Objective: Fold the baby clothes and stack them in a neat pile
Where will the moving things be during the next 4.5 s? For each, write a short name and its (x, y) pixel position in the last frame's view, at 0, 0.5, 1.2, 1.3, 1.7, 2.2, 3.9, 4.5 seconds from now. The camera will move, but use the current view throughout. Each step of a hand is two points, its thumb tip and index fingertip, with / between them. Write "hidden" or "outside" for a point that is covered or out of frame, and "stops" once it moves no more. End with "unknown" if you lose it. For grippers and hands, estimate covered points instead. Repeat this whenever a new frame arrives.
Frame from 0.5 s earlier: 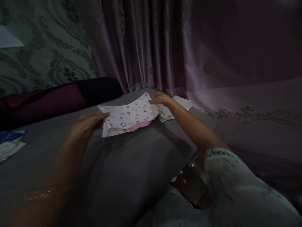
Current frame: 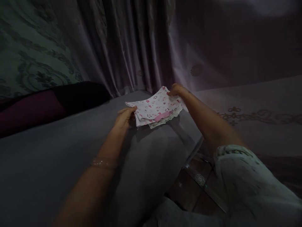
white baby garment with pink print: (153, 107) (160, 106) (158, 113) (158, 113) (154, 111) stops
left hand: (137, 107)/(135, 109) (148, 108)/(145, 110) (143, 114)/(142, 116) (144, 113)/(142, 112) (157, 119)/(155, 113) (158, 119)/(156, 112) (74, 148)/(71, 143) (61, 155)/(62, 150)

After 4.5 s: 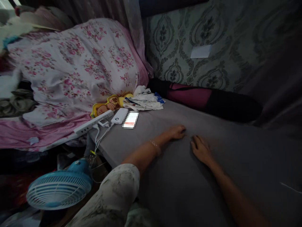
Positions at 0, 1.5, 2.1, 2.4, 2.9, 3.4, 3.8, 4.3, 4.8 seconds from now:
white baby shirt with blue trim: (145, 97) hidden (184, 123) (194, 137) (213, 140) (211, 149) (208, 148) (209, 146) (208, 142)
right hand: (193, 142)/(193, 137) (193, 142)/(192, 138) (201, 139)/(202, 131) (210, 138)/(205, 133) (259, 149)/(250, 146) (247, 157)/(250, 166) (241, 164)/(243, 169) (218, 139)/(210, 138) (225, 137)/(223, 140)

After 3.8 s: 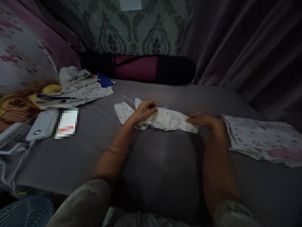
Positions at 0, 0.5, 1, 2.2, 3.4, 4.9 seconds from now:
white baby shirt with blue trim: (160, 119) (157, 119) (157, 115) (157, 106) (166, 90) (157, 131)
left hand: (157, 109)/(158, 108) (160, 108)/(163, 106) (143, 106)/(142, 105) (134, 85)/(134, 85) (133, 52)/(135, 56) (143, 105)/(144, 107)
right hand: (185, 120)/(187, 123) (164, 109)/(159, 109) (170, 103)/(170, 107) (179, 97)/(177, 99) (211, 63)/(206, 64) (172, 108)/(173, 110)

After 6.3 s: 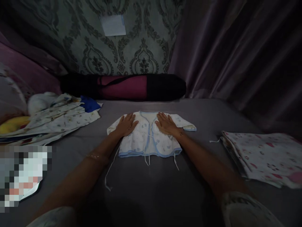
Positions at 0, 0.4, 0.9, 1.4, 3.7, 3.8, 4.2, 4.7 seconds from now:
left hand: (137, 122)/(135, 116) (140, 120)/(139, 114) (167, 120)/(166, 116) (165, 123)/(164, 117) unknown
right hand: (156, 122)/(157, 115) (180, 119)/(180, 113) (187, 124)/(185, 120) (197, 122)/(196, 121) (128, 117)/(130, 113) (128, 118)/(130, 113) (129, 118)/(130, 113) (127, 119)/(129, 113)

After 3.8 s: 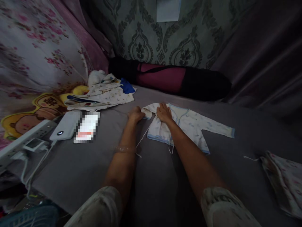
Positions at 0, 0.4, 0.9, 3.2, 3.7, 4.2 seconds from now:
left hand: (143, 113)/(143, 112) (138, 105)/(141, 102) (137, 103)/(141, 100) (151, 139)/(148, 130) (148, 134)/(149, 127) (144, 132)/(145, 124)
right hand: (159, 107)/(160, 104) (159, 108)/(160, 104) (157, 108)/(159, 103) (202, 157)/(198, 144) (207, 156)/(202, 145) (207, 149)/(205, 141)

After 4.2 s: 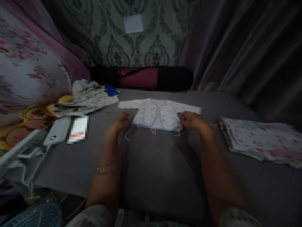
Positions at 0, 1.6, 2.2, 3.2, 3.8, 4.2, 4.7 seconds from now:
left hand: (130, 122)/(130, 116) (155, 122)/(156, 122) (158, 122)/(156, 121) (159, 119)/(159, 115) (162, 121)/(164, 117) (135, 114)/(137, 114) (137, 120)/(136, 121)
right hand: (179, 123)/(178, 118) (159, 122)/(154, 122) (181, 122)/(183, 126) (176, 117)/(176, 115) (166, 117)/(169, 114) (163, 105)/(161, 107) (156, 107)/(158, 106)

